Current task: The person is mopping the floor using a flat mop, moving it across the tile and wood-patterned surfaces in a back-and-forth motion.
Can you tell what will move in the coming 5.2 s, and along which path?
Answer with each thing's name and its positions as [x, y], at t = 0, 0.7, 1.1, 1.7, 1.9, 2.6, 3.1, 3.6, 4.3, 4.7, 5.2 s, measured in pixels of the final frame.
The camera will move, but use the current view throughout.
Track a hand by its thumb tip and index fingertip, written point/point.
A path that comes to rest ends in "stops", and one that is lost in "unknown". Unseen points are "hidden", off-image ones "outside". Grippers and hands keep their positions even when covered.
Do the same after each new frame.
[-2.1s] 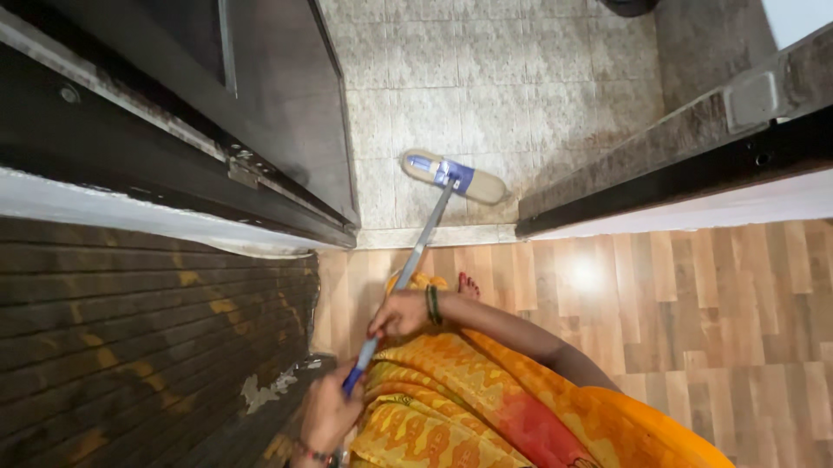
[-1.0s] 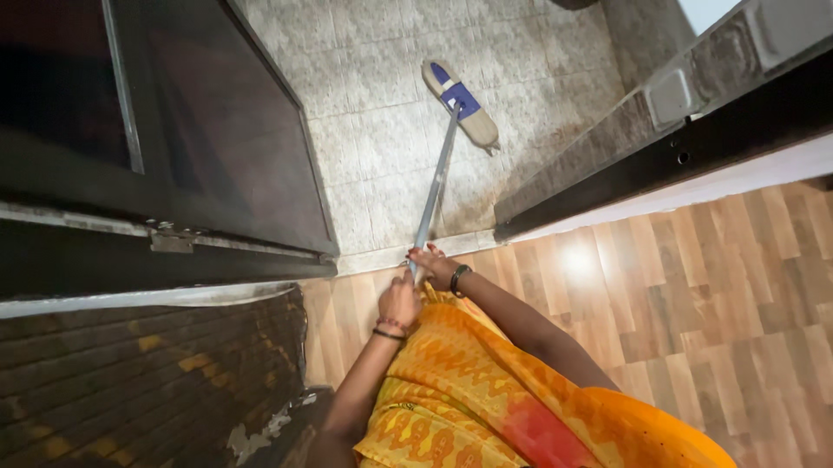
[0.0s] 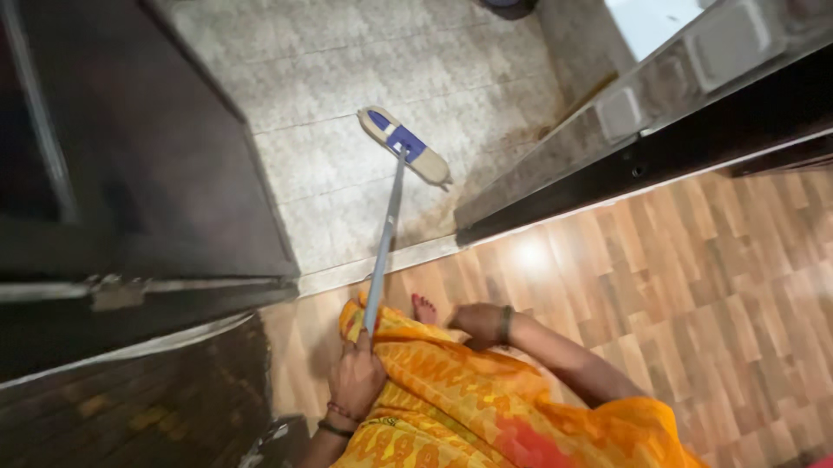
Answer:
flat mop with grey handle and blue-beige head: [392, 217] [404, 154] [409, 126] [397, 199] [407, 238] [414, 219] [421, 190] [415, 233] [417, 254] [408, 190] [407, 210]
left hand: [372, 354]/[363, 329] [363, 240]/[360, 218] [370, 233]/[358, 207] [382, 312]/[379, 314] [420, 366]/[419, 369] [435, 307]/[430, 313] [404, 262]/[408, 248] [426, 343]/[429, 337] [429, 380]/[435, 380] [423, 283]/[427, 279] [417, 310]/[422, 304]
right hand: [469, 347]/[451, 331] outside outside outside outside [415, 345]/[421, 331] [417, 320]/[430, 296] [435, 398]/[439, 368] [435, 427]/[445, 409] [421, 316]/[429, 299] [421, 348]/[425, 330]

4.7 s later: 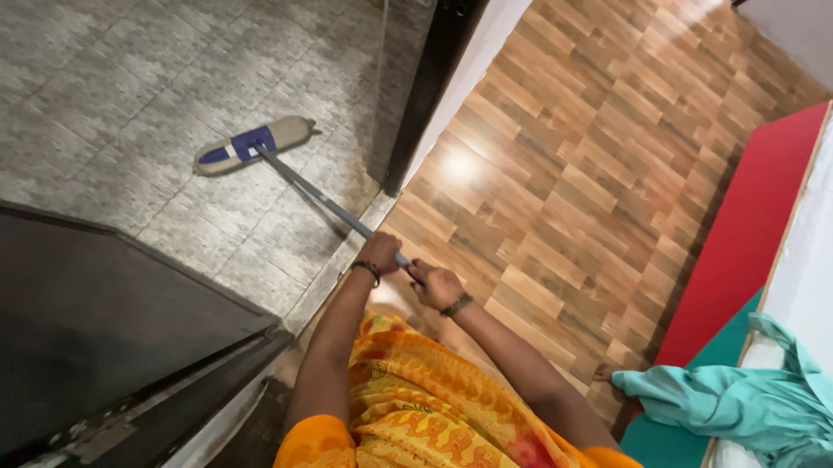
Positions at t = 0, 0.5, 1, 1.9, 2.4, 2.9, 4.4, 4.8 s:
flat mop with grey handle and blue-beige head: [319, 196] [332, 213] [375, 261] [297, 204] [304, 229] [341, 262] [338, 278] [361, 285]
left hand: [395, 257]/[395, 252] [408, 282]/[408, 274] [484, 331]/[485, 320] [364, 234]/[358, 239] [395, 276]/[388, 273] [455, 319]/[455, 312] [456, 319]/[456, 312] [474, 321]/[474, 314]
right hand: [412, 285]/[407, 267] [433, 308]/[424, 292] [518, 358]/[509, 342] [365, 293]/[360, 285] [420, 306]/[406, 297] [491, 351]/[480, 348] [502, 359]/[489, 355] [515, 355]/[504, 351]

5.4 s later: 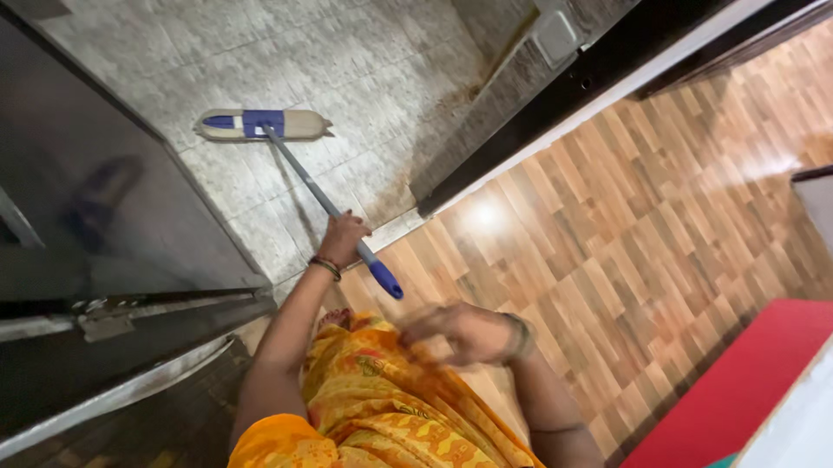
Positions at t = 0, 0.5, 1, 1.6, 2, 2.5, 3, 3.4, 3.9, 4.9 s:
flat mop with grey handle and blue-beige head: [307, 179] [303, 180] [345, 236] [338, 218] [304, 166] [363, 222] [378, 237] [357, 183] [362, 168] [340, 203]
left hand: [363, 252]/[368, 238] [367, 241]/[365, 239] [415, 293]/[415, 284] [394, 305]/[393, 296] [344, 252]/[344, 248] [417, 308]/[418, 302] [425, 342]/[430, 337] [392, 271]/[389, 269] [384, 254]/[387, 255] [392, 293]/[394, 285]
right hand: [430, 363]/[414, 349] outside outside/[595, 433] [408, 340]/[401, 313] [350, 281]/[354, 256] [430, 344]/[432, 316] [447, 388]/[446, 360] [391, 300]/[398, 276] [395, 307]/[387, 282] [408, 330]/[399, 318]

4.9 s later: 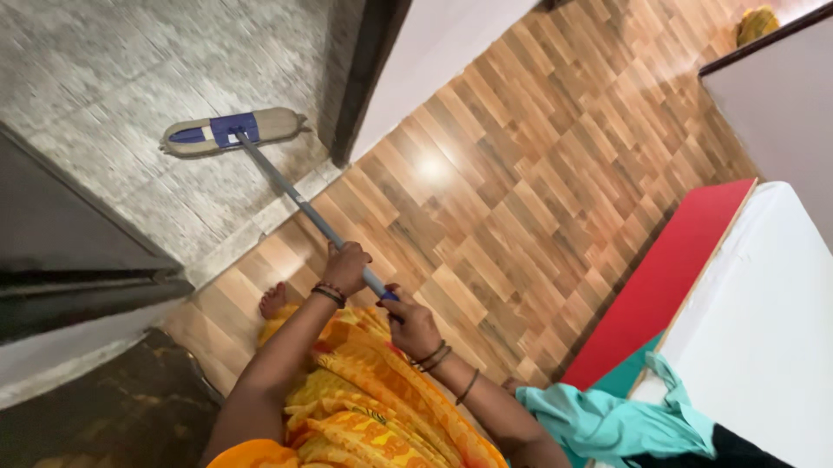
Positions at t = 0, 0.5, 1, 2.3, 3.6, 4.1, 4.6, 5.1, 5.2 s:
flat mop with grey handle and blue-beige head: [292, 192] [279, 142] [283, 166] [242, 182] [290, 265] [209, 206] [188, 191] [288, 289] [309, 305]
left hand: [366, 274]/[367, 267] [330, 225]/[334, 211] [346, 242]/[348, 235] [325, 238]/[326, 234] [392, 320]/[390, 314] [305, 253]/[309, 250] [274, 248]/[282, 241] [391, 322]/[387, 317] [411, 341]/[408, 334]
right hand: [391, 315]/[380, 304] [337, 260]/[326, 247] [371, 294]/[357, 278] [341, 285]/[325, 282] [425, 361]/[416, 360] [300, 301]/[290, 300] [276, 310]/[269, 310] [422, 399]/[412, 403] [451, 423]/[441, 414]

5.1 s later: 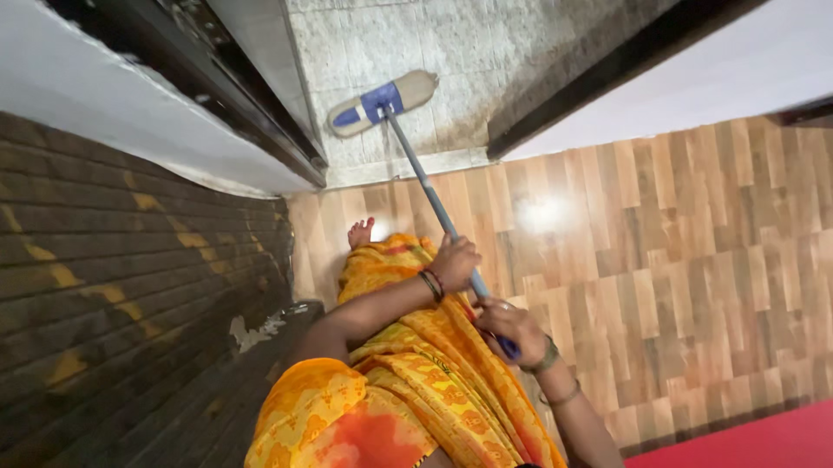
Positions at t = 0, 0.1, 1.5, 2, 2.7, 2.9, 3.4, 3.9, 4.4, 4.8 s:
flat mop with grey handle and blue-beige head: [424, 182] [433, 203] [425, 85] [466, 184] [474, 184] [471, 151] [463, 116] [452, 165] [454, 215] [447, 179]
left hand: [472, 271]/[472, 266] [482, 296]/[484, 288] [451, 184]/[454, 180] [487, 284]/[489, 282] [481, 281]/[481, 279] [469, 244]/[473, 240] [456, 195]/[462, 193] [458, 256]/[464, 250] [473, 315]/[480, 311] [471, 280]/[474, 277]
right hand: [484, 329]/[477, 324] [500, 362]/[496, 348] [457, 211]/[446, 204] [500, 335]/[488, 326] [481, 330]/[478, 320] [475, 280]/[464, 273] [447, 223]/[444, 214] [457, 300]/[460, 287] [486, 368]/[484, 364] [470, 321]/[464, 315]

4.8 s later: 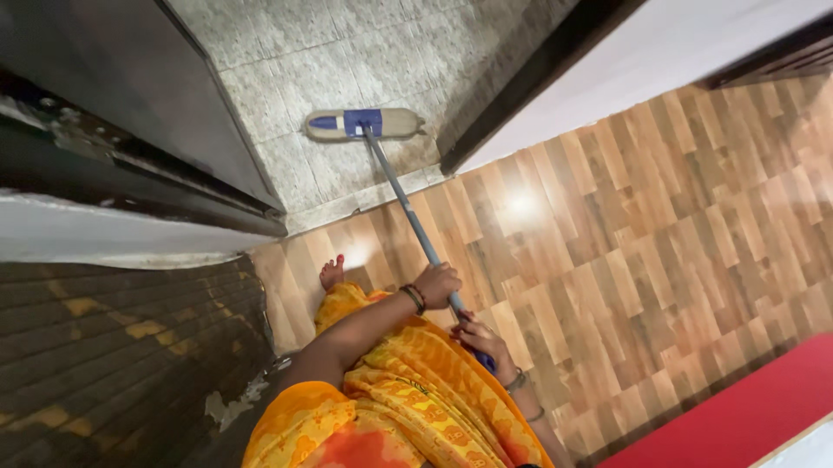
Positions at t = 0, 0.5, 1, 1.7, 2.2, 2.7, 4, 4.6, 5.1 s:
flat mop with grey handle and blue-beige head: [405, 204] [370, 115] [366, 127] [385, 226] [375, 203] [313, 204] [349, 56] [357, 158] [378, 111]
left hand: [450, 295]/[452, 292] [393, 185]/[397, 187] [398, 208]/[401, 210] [423, 311]/[424, 295] [418, 279]/[421, 274] [311, 307]/[317, 296] [364, 179]/[354, 166] [309, 299]/[308, 286] [336, 233]/[330, 213]
right hand: [455, 338]/[449, 334] [383, 228]/[379, 222] [384, 253]/[381, 245] [433, 364]/[420, 358] [422, 339]/[405, 335] [325, 306]/[319, 295] [355, 149]/[345, 143] [339, 256]/[330, 253] [360, 195]/[346, 191]

